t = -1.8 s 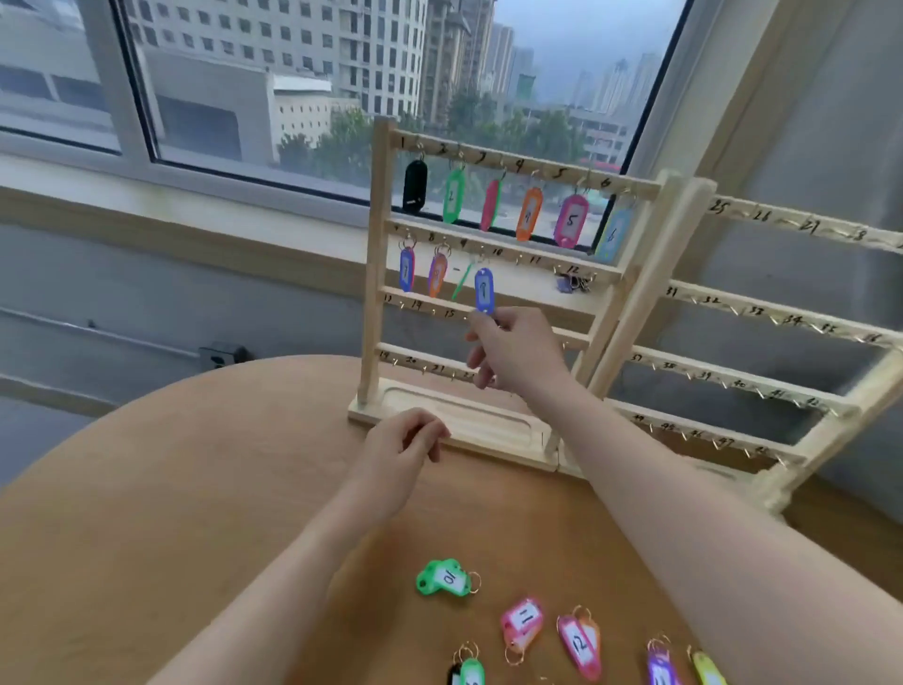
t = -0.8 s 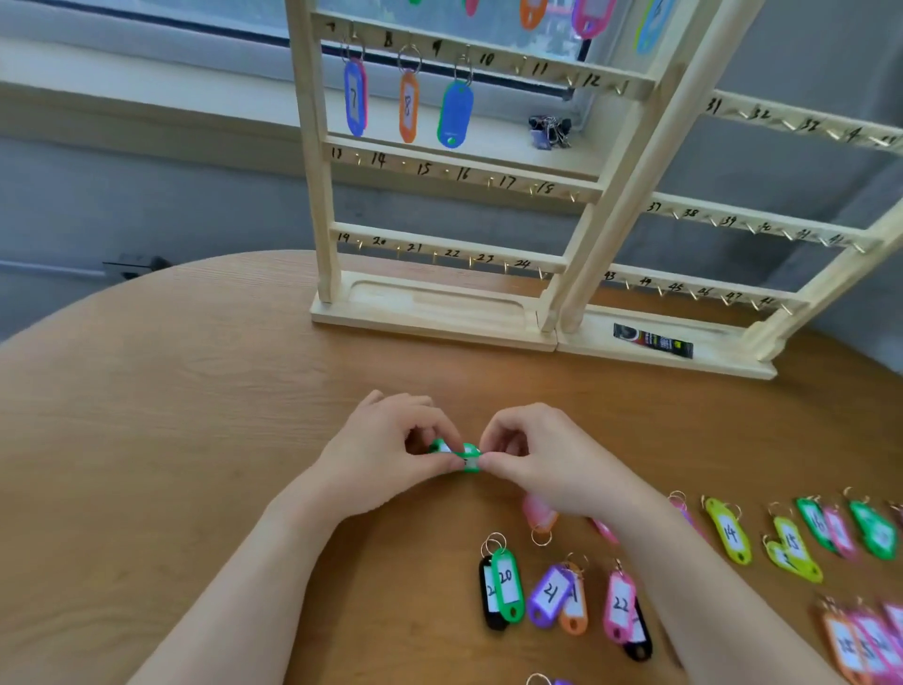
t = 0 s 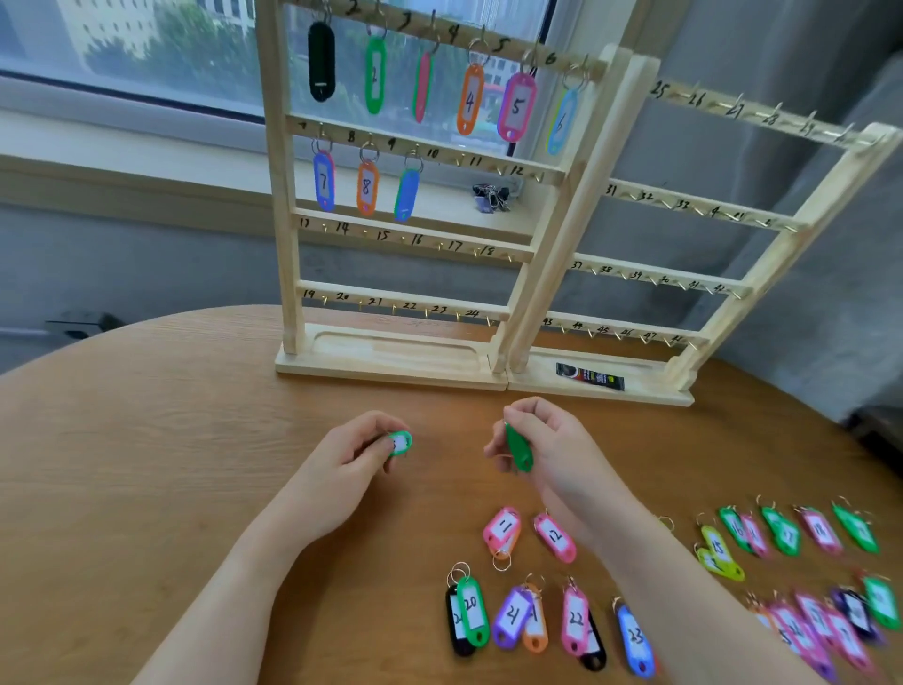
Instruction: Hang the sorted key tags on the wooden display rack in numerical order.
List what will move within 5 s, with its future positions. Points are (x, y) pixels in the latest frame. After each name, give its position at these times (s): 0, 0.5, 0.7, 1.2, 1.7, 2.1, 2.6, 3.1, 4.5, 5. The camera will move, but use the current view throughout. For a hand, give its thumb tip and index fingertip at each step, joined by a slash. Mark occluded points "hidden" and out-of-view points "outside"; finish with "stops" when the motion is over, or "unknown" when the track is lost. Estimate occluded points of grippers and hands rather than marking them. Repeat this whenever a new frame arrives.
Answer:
green key tag 10: (399, 442) (421, 348) (430, 306) (457, 186) (450, 177) (440, 188) (450, 199) (450, 199) hidden hidden
green key tag 10: (518, 448) (500, 443) (513, 372) (539, 219) (521, 195) (470, 184) (451, 196) stops
pink key tag 11: (501, 527) (501, 527) (501, 527) hidden hidden hidden hidden hidden (469, 475) (464, 474)
orange key tag 11: (506, 544) (506, 544) (506, 544) hidden hidden hidden hidden hidden hidden (499, 495)
left hand: (393, 439)/(411, 441) (392, 425)/(380, 460) (416, 363)/(420, 403) (466, 146)/(475, 187) (443, 153)/(454, 192) (430, 189)/(438, 225) (408, 243)/(427, 261) (417, 323)/(430, 344) (475, 480)/(479, 495) (456, 491)/(487, 481)
right hand: (506, 415)/(499, 421) (492, 407)/(484, 410) (507, 334)/(500, 345) (546, 173)/(534, 178) (530, 149)/(524, 155) (496, 146)/(489, 157) (473, 155)/(469, 166) (480, 217)/(478, 220) (481, 535)/(496, 520) (495, 499)/(505, 521)

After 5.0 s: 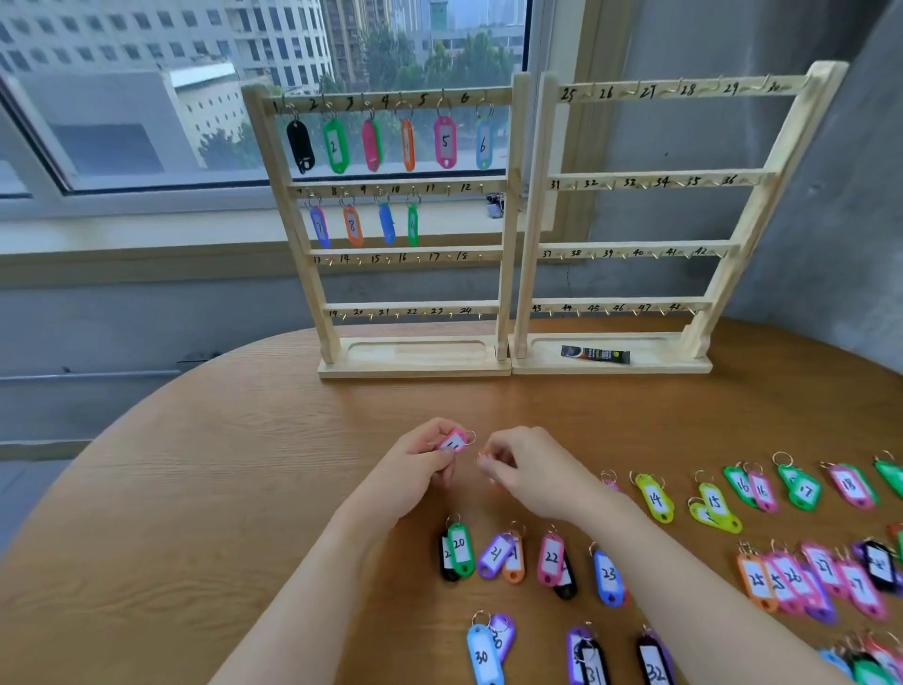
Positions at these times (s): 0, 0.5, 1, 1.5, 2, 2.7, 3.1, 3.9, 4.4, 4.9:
pink key tag 11: (453, 442) (457, 356) (443, 217) (439, 218) (436, 219) hidden hidden hidden hidden hidden
orange key tag 11: (484, 458) (511, 381) (499, 280) (483, 238) (468, 230) (447, 221) stops
pink key tag 12: hidden (537, 491) (537, 491) (537, 491) (537, 491) (537, 491) (544, 496) (487, 419) (485, 256) (487, 212)
orange key tag 12: hidden (551, 483) (551, 483) (551, 483) (551, 483) (551, 483) (548, 475) (542, 459) (543, 312) (527, 270)
left hand: (446, 456)/(471, 446) (468, 342)/(476, 363) (451, 197)/(455, 208) (443, 193)/(447, 207) (432, 222)/(439, 245) (498, 419)/(499, 433) (539, 481)/(526, 478) (488, 397)/(486, 400) (483, 221)/(480, 230) (474, 173)/(485, 192)
right hand: (477, 460)/(489, 478) (506, 346)/(503, 375) (501, 233)/(489, 256) (487, 183)/(480, 213) (448, 178)/(448, 211) (536, 405)/(547, 424) (543, 475)/(563, 470) (528, 435)/(538, 449) (549, 279)/(537, 298) (526, 202)/(520, 222)

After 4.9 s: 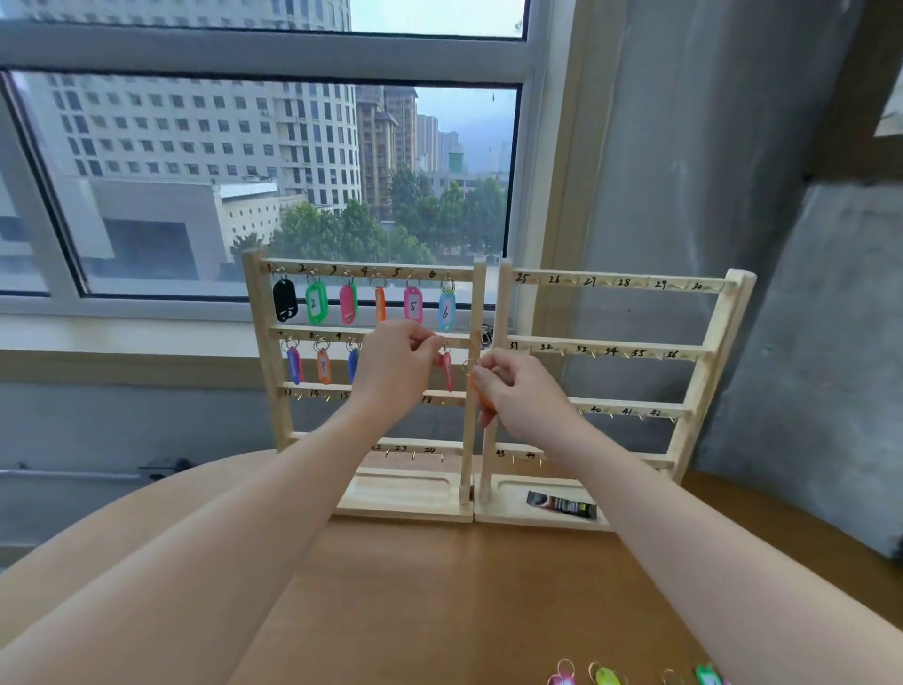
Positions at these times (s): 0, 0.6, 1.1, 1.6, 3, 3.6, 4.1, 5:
orange key tag 12: (482, 425) (468, 375) (455, 375) (443, 372) stops
purple key tag 13: outside outside outside outside outside (432, 536) (316, 423) (313, 407)
pink key tag 13: (563, 679) (563, 679) (563, 679) (563, 679) outside (468, 627) (345, 482) (296, 395)
left hand: (435, 335)/(445, 352) (432, 342)/(438, 352) (421, 378)/(428, 390) (447, 494)/(450, 508) outside (414, 542)/(407, 546) (289, 413)/(303, 421) (282, 386)/(294, 395)
right hand: (479, 367)/(472, 385) (464, 345)/(459, 360) (456, 349)/(448, 366) (494, 461)/(499, 488) outside (482, 590)/(471, 600) (352, 448)/(354, 466) (301, 386)/(297, 396)

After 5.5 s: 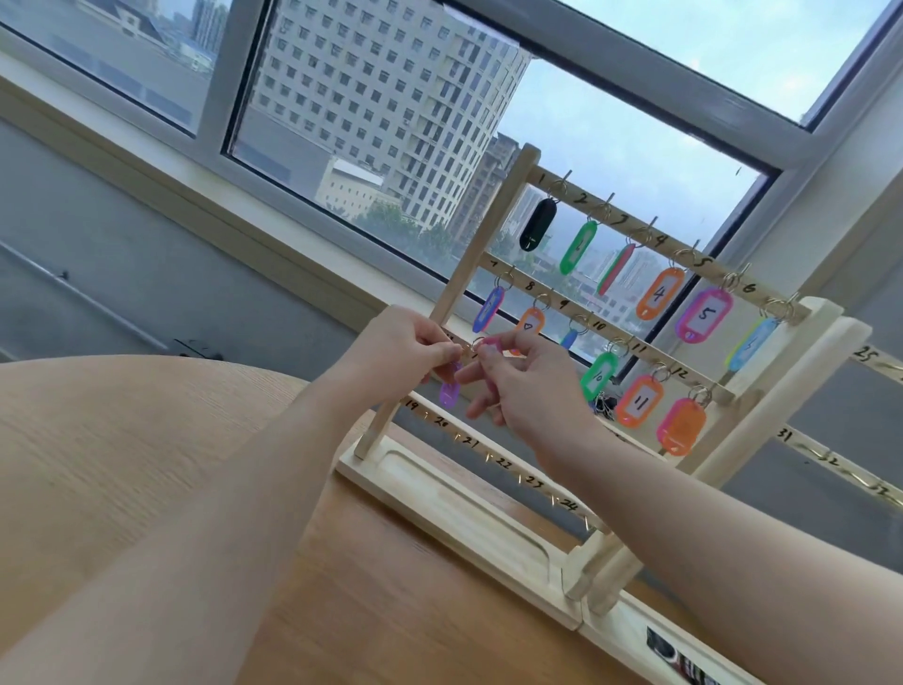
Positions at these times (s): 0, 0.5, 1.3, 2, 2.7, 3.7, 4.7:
pink key tag 13: (490, 349) (471, 356) (465, 376) (446, 391) stops
yellow key tag 14: outside outside outside outside outside outside (607, 517)
left hand: (459, 342)/(460, 363) (446, 327)/(448, 347) (464, 336)/(463, 353) (447, 372)/(437, 398) outside outside (613, 510)/(608, 495)
right hand: (484, 342)/(474, 351) (467, 351)/(459, 354) (466, 374)/(470, 366) (571, 519)/(579, 513) outside outside outside

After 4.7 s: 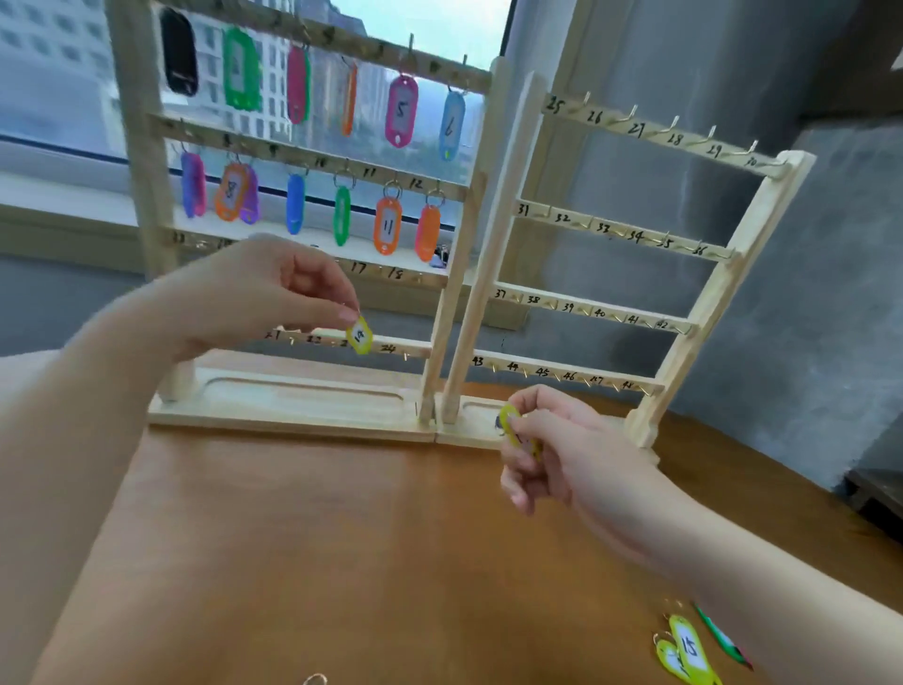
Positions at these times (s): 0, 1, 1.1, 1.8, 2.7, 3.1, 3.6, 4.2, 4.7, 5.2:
yellow key tag 14: (358, 333) (226, 266) (225, 267) (222, 283) hidden hidden hidden hidden hidden hidden
yellow key tag 14: (516, 428) (340, 356) (337, 353) (287, 298) (251, 288) stops
yellow key tag 15: (690, 647) (690, 647) (690, 647) (690, 647) (690, 647) (690, 647) (690, 647) (690, 647) (684, 656) (496, 468)
yellow key tag 15: (672, 660) (672, 660) (672, 660) (672, 660) (672, 660) (672, 660) (672, 660) (713, 662) (725, 610) (611, 496)
left hand: (357, 325)/(359, 315) (238, 224)/(233, 236) (236, 223)/(240, 232) (227, 238)/(228, 254) (207, 234)/(214, 245) (202, 237)/(208, 247) (352, 277)/(352, 280) (629, 603)/(626, 599) (669, 640)/(656, 623) (504, 423)/(508, 424)
right hand: (508, 420)/(503, 430) (307, 329)/(311, 357) (304, 327)/(303, 351) (261, 279)/(260, 293) (248, 258)/(225, 269) (315, 352)/(316, 379) (631, 505)/(655, 545) (666, 633)/(701, 641) (669, 595)/(719, 638) (576, 473)/(571, 496)

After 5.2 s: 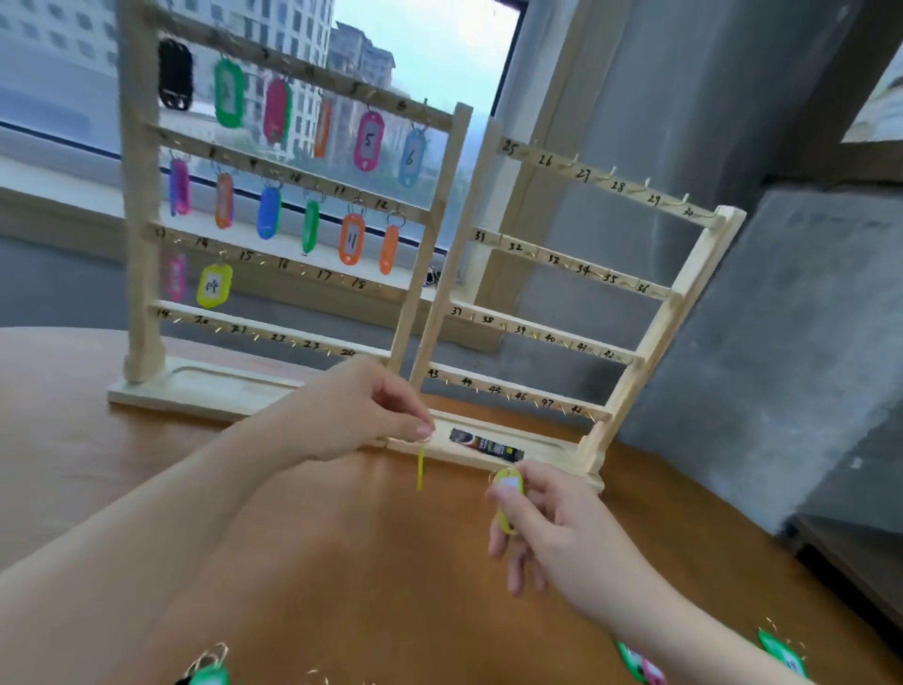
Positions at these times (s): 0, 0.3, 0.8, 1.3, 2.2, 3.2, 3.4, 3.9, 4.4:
yellow key tag 15: (420, 469) (334, 367) (254, 290) (252, 282) (244, 296) (241, 293) (240, 293) (241, 293) hidden
yellow key tag 15: (508, 497) (403, 385) (288, 288) (277, 254) hidden (256, 273) (250, 277) (251, 290) (248, 283)
left hand: (435, 428)/(438, 430) (334, 325)/(336, 331) (246, 248)/(246, 258) (245, 246)/(254, 257) (238, 256)/(245, 267) (236, 261)/(261, 256) (238, 253)/(258, 254) (238, 267)/(253, 256) (297, 353)/(282, 347)
right hand: (495, 480)/(490, 502) (401, 368)/(387, 402) (290, 274)/(274, 299) (278, 254)/(261, 276) (259, 272)/(242, 299) (256, 276)/(245, 314) (253, 274)/(247, 317) (252, 297)/(247, 341) (433, 434)/(439, 471)

